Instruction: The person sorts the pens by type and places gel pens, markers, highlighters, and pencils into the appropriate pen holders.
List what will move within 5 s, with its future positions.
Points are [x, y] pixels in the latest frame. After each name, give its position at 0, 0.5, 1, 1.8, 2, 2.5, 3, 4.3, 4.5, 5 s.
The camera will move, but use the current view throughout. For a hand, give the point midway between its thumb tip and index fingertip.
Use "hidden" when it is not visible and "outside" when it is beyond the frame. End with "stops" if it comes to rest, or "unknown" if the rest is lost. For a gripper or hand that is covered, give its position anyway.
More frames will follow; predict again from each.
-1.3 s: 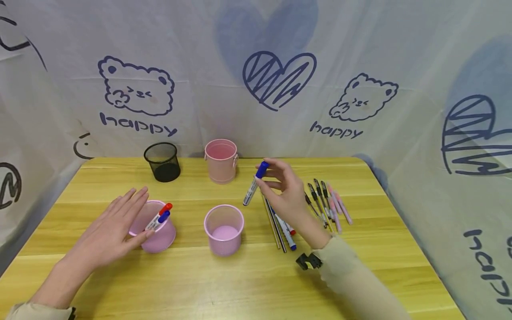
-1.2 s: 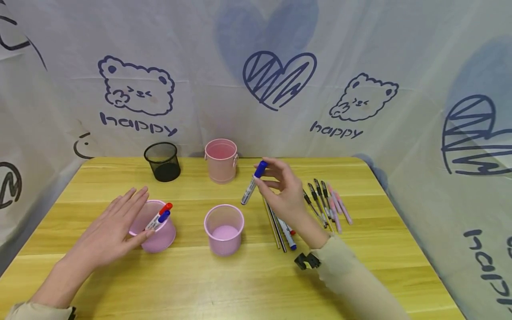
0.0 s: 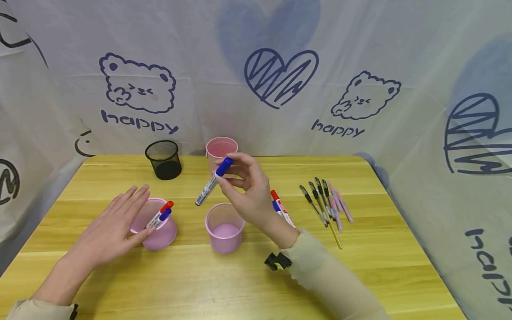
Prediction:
blue-capped white marker: [213, 182] [192, 189] [174, 200] [164, 213] [161, 215] [156, 221] stops
right hand: [222, 169] [204, 175] [186, 184] [173, 198] [171, 202] [167, 210] [168, 209] [206, 184] [217, 179] [238, 171]

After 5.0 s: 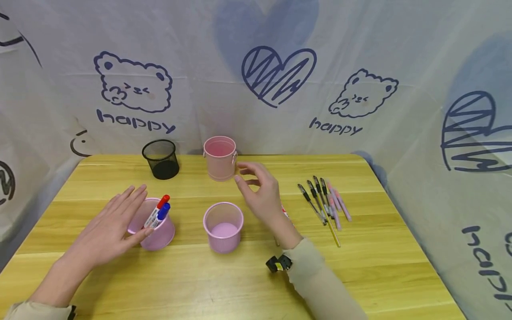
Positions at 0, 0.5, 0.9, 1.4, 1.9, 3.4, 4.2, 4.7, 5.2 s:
red-capped white marker: [285, 212] [285, 212] [285, 212] [285, 212] [285, 212] [281, 209] [284, 206] [281, 199] [273, 192]
right hand: [236, 170] [248, 169] [255, 173] [263, 182] [268, 189] [268, 191] [271, 185] [271, 178] [268, 170]

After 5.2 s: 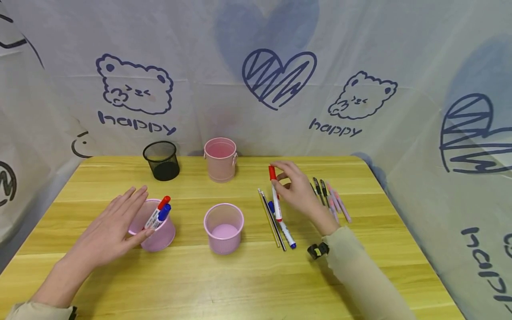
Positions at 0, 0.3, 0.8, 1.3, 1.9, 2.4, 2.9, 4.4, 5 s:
red-capped white marker: [275, 194] [270, 189] [260, 181] [246, 174] [227, 174] [208, 176] [188, 182] [158, 204] [157, 209]
right hand: [269, 172] [266, 168] [259, 162] [250, 159] [235, 161] [220, 165] [200, 168] [172, 185] [173, 185]

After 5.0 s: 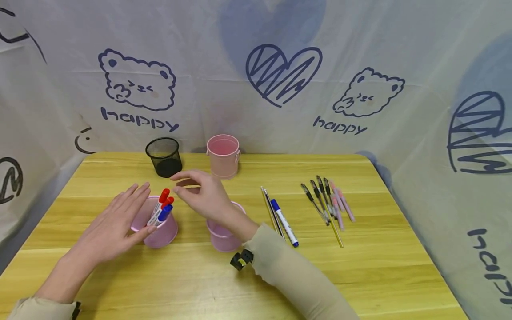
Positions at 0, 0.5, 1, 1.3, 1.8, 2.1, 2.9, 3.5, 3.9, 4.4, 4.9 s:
right hand: [176, 183] [194, 177] [224, 172] [240, 171] [261, 180] [266, 185] [270, 200] [271, 202] [271, 201] [273, 200] [274, 191]

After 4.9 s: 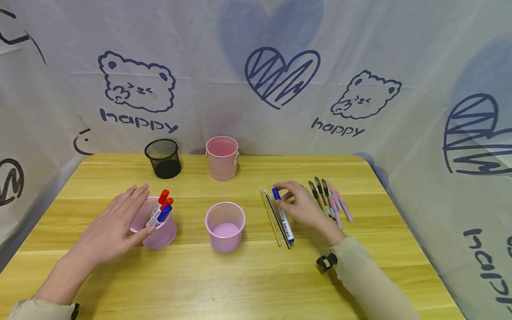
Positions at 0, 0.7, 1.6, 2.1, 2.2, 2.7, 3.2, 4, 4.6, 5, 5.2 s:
blue-capped white marker: [283, 215] [276, 202] [257, 184] [233, 186] [227, 189] [204, 199] [184, 204] [165, 210] [154, 222] stops
right hand: [273, 193] [271, 180] [260, 169] [242, 173] [236, 176] [213, 187] [196, 191] [176, 199] [165, 210] [170, 210] [174, 209]

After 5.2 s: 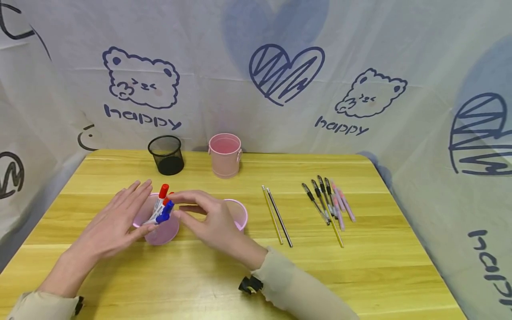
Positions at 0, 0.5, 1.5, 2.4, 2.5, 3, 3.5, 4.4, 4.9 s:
left hand: [159, 203] [159, 203] [180, 185] [223, 199] [225, 201] [232, 205] [230, 206] unknown
right hand: [177, 205] [201, 194] [260, 174] [319, 166] [324, 167] [341, 178] [333, 186] [334, 192] [336, 192]

